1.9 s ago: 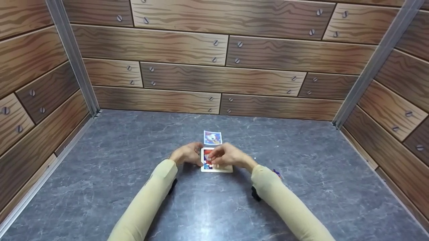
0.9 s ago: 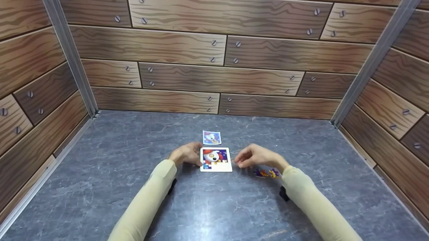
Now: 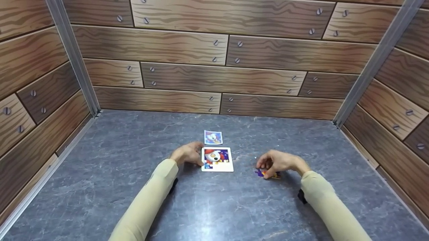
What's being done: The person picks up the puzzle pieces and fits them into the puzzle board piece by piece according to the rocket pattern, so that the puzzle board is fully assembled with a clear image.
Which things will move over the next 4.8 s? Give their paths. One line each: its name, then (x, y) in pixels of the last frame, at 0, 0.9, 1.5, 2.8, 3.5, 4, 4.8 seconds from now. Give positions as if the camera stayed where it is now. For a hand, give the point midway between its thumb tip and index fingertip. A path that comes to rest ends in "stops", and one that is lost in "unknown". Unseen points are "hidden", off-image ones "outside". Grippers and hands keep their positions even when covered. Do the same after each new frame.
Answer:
purple and orange puzzle piece: (261, 173) (261, 173) (253, 172) (231, 166) (220, 165) (217, 165) (216, 166)
right hand: (266, 175) (265, 176) (257, 172) (236, 166) (226, 165) (223, 166) (220, 165)

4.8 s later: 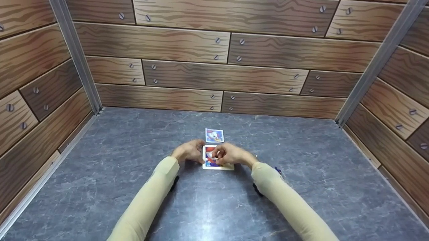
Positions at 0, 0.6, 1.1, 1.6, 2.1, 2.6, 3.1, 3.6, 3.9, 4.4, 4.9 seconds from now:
yellow and blue puzzle piece: (279, 171) (279, 171) (279, 171) (279, 171) (279, 171) (279, 171) (279, 171) (276, 172) (277, 172) (275, 171) (268, 168)
right hand: (221, 163) (223, 164) (228, 159) (238, 160) (251, 161) (266, 163) (275, 167) (280, 173) (280, 175) (279, 175) (271, 169)

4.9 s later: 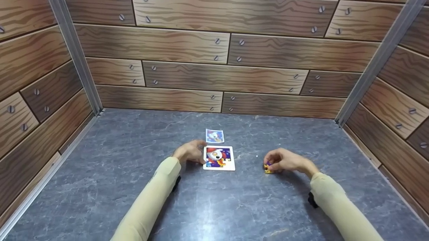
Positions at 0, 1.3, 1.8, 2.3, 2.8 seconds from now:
yellow and blue puzzle piece: (268, 168) (249, 160) (239, 163) (229, 162) (228, 163)
right hand: (271, 169) (251, 160) (242, 163) (234, 162) (231, 164)

